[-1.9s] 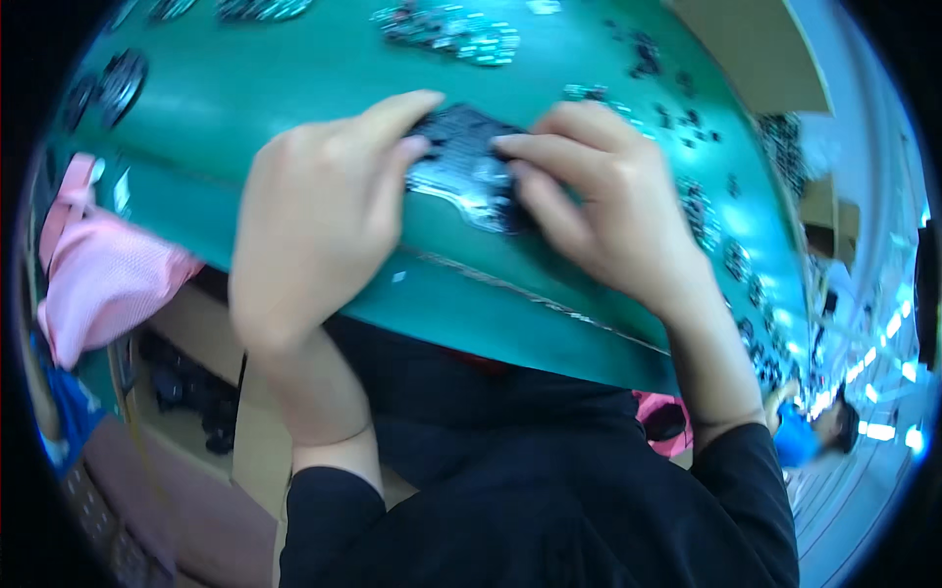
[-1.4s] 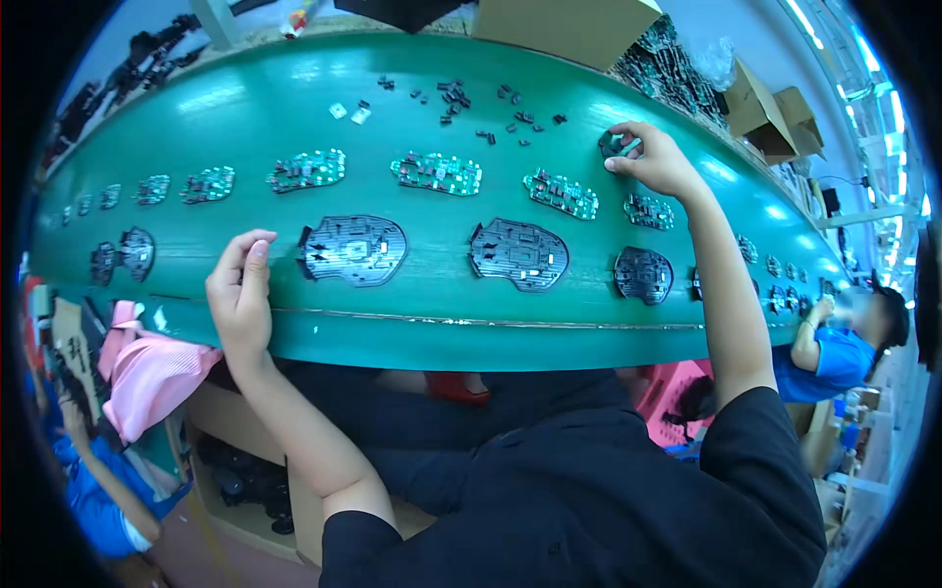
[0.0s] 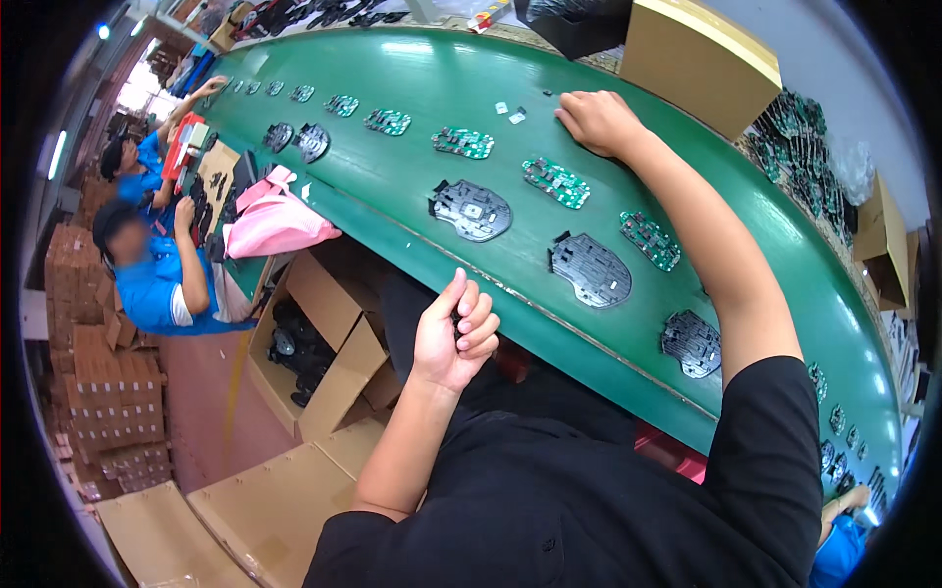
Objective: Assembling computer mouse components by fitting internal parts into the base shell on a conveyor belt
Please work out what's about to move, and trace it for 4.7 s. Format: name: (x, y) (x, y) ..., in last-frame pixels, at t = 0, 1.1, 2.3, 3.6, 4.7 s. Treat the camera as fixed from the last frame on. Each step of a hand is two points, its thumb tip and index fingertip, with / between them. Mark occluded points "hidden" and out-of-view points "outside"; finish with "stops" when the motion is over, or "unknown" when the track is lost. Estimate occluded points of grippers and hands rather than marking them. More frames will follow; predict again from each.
handful of small black plastic parts: (458, 319) (570, 178) (425, 201) (438, 192) (545, 153)
left hand: (453, 269)/(455, 307) (643, 175)/(656, 190) (395, 177)/(400, 198) (399, 168)/(412, 194) (508, 140)/(521, 136)
right hand: (558, 111)/(572, 109) (584, 175)/(605, 198) (634, 138)/(652, 109) (578, 98)/(595, 98) (489, 128)/(511, 160)

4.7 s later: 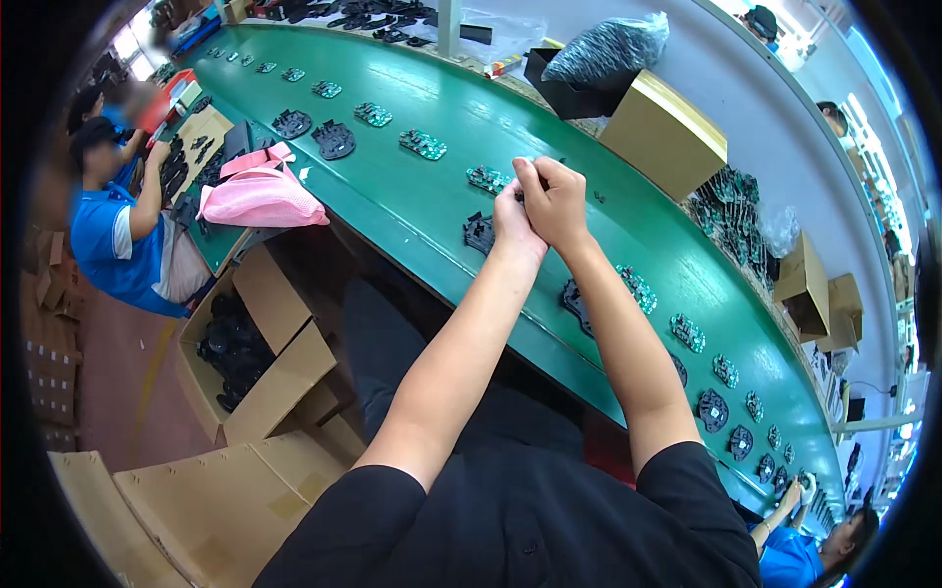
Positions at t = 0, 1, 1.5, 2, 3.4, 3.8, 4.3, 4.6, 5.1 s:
handful of small black plastic parts: (523, 196) (403, 164) (416, 188) (417, 188) (424, 187) (464, 206) (516, 198) (517, 201) (394, 203)
left hand: (517, 174)/(532, 173) (400, 140)/(401, 153) (412, 158)/(414, 173) (415, 159)/(417, 175) (423, 157)/(423, 174) (461, 176)/(462, 187) (513, 173)/(535, 173) (510, 170)/(525, 171) (390, 168)/(385, 188)
right hand: (524, 158)/(531, 187) (619, 198)/(618, 186) (580, 174)/(588, 153) (573, 171)/(586, 173) (578, 175)/(590, 181) (570, 161)/(575, 179) (514, 174)/(527, 184) (533, 152)/(530, 159) (594, 197)/(595, 192)

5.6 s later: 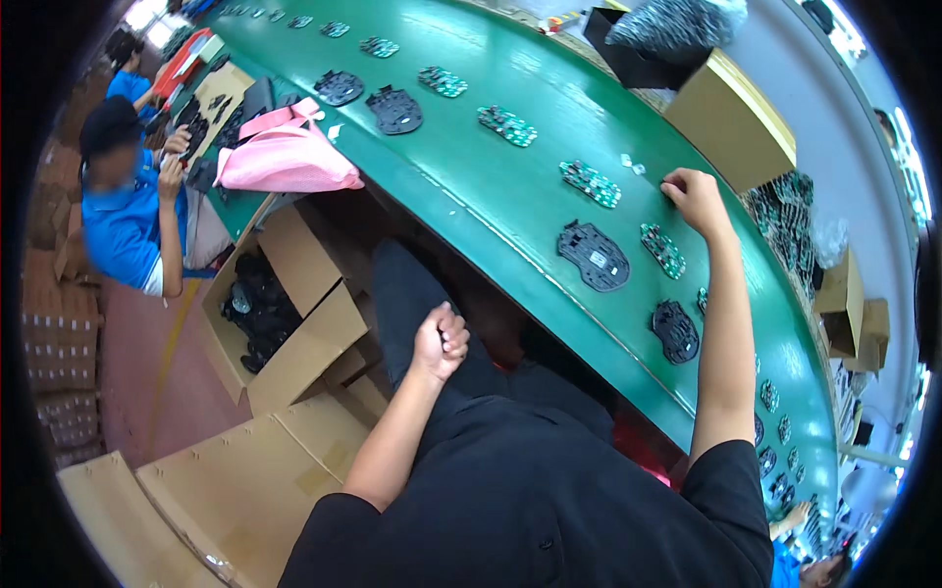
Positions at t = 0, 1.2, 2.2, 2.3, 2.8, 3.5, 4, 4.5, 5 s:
black mouse base shell: (395, 110) (395, 110) (395, 110) (395, 110) (395, 110) (395, 110) (412, 125) (466, 155) (554, 216)
small black switch slider: hidden (454, 160) (454, 160) (457, 163) (461, 156) (417, 119) hidden hidden hidden
left hand: (440, 299)/(434, 326) (520, 252)/(551, 245) (517, 238)/(554, 232) (519, 232)/(555, 228) unknown
right hand: (671, 190)/(672, 186) (500, 164)/(494, 156) (498, 173)/(495, 164) (496, 178)/(493, 169) (500, 171)/(496, 161) (440, 119)/(454, 116) (422, 134)/(447, 124) (471, 176)/(500, 158) (558, 251)/(581, 222)

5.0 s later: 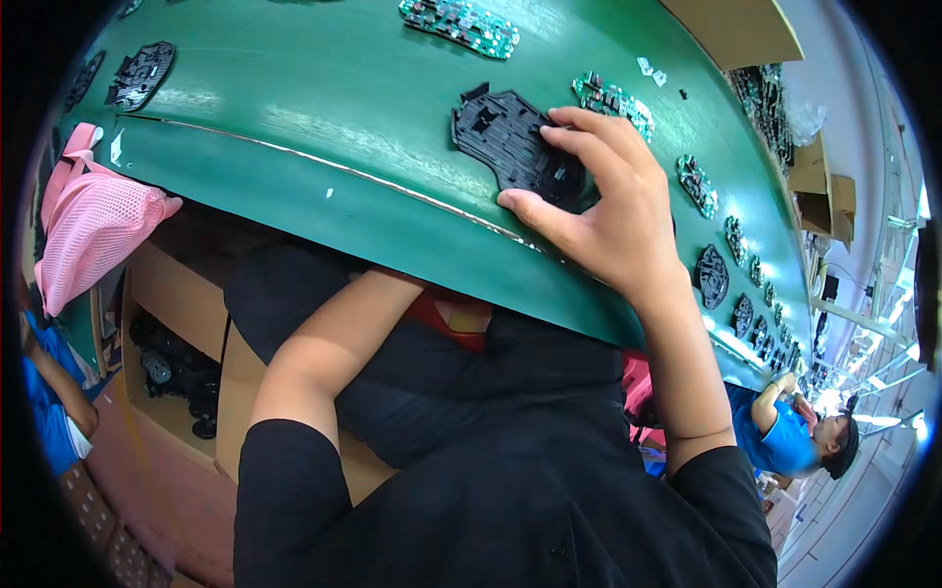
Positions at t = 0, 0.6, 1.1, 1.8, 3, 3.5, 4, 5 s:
black mouse base shell: (518, 144) (519, 149) (529, 152) (537, 151) (532, 133) stops
black mouse base shell: (141, 75) (141, 75) (141, 75) (141, 75) (141, 75) (141, 75) (141, 75) (170, 75)
clear plastic sensor lens: (659, 78) (659, 78) (659, 78) (659, 78) (654, 97) (486, 125) (494, 132) hidden
left hand: (456, 141)/(518, 127) (438, 136)/(507, 119) (453, 136)/(516, 122) (477, 130)/(539, 127) (384, 176)/(433, 159) (437, 132)/(482, 115) unknown
right hand: (522, 193)/(555, 138) (530, 202)/(553, 141) (545, 202)/(563, 138) (577, 240)/(562, 148) (683, 113)/(679, 103) (516, 136)/(521, 126) (518, 145)/(519, 132) (215, 105)/(199, 79)

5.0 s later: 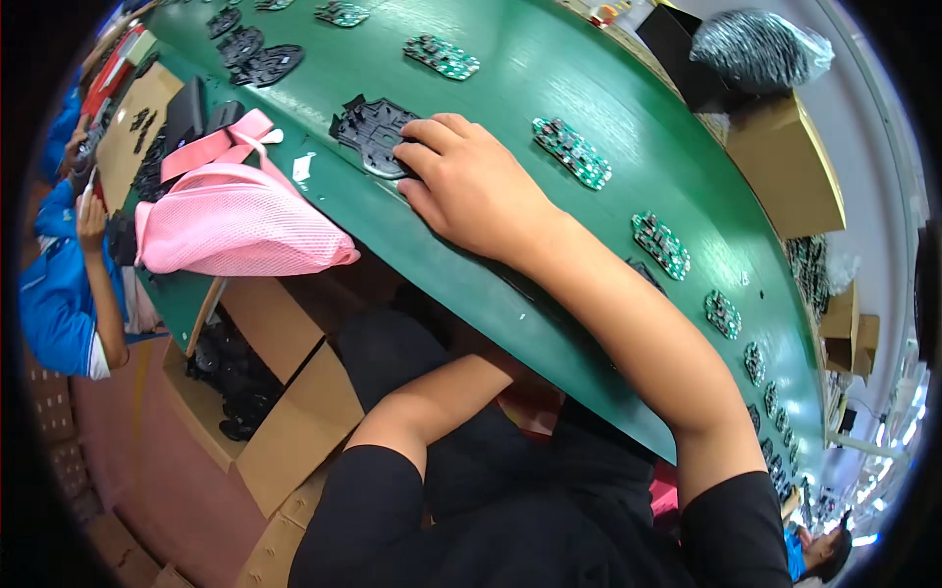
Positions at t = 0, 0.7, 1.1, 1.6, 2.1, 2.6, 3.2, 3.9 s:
black mouse base shell: (380, 137) (552, 226) stops
small black switch slider: (762, 294) (762, 294) (766, 293) (711, 279) (681, 292) (674, 295) (600, 227) (573, 228)
left hand: (521, 288)/(517, 244) (530, 273)/(570, 270) (528, 277)/(556, 277) (551, 268)/(591, 267) (501, 276)/(533, 265) (501, 258)/(533, 249) (534, 241)/(576, 230) (535, 235)/(586, 219)
right hand: (414, 188)/(404, 156) (772, 299)/(773, 291) (758, 300)/(759, 293) (682, 322)/(705, 299) (650, 333)/(675, 300) (641, 343)/(665, 307) (616, 256)/(616, 244) (600, 260)/(593, 245)

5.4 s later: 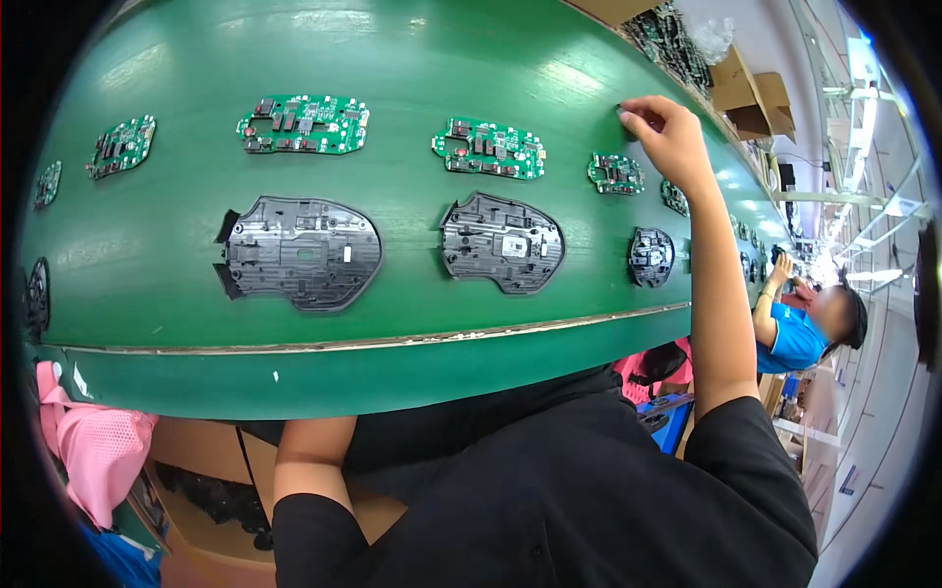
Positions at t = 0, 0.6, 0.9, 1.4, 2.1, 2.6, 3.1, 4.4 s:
handful of small black plastic parts: hidden hidden hidden hidden hidden (572, 419) (575, 398) (529, 416)
clear plastic sensor lens: (621, 110) (333, 256) (331, 247) (352, 248) (427, 251) stops
left hand: (302, 276)/(336, 238) (292, 254)/(330, 209) (265, 249)/(317, 193) (294, 235)/(342, 183) (449, 322)/(470, 321) (555, 364)/(571, 408) (562, 348)/(577, 389) (527, 375)/(531, 408)
right hand: (629, 123)/(625, 112) (399, 247)/(367, 233) (382, 241)/(353, 235) (413, 262)/(371, 249) (615, 398)/(619, 396) (631, 439)/(645, 432) (625, 422)/(640, 386) (641, 288)/(671, 238)

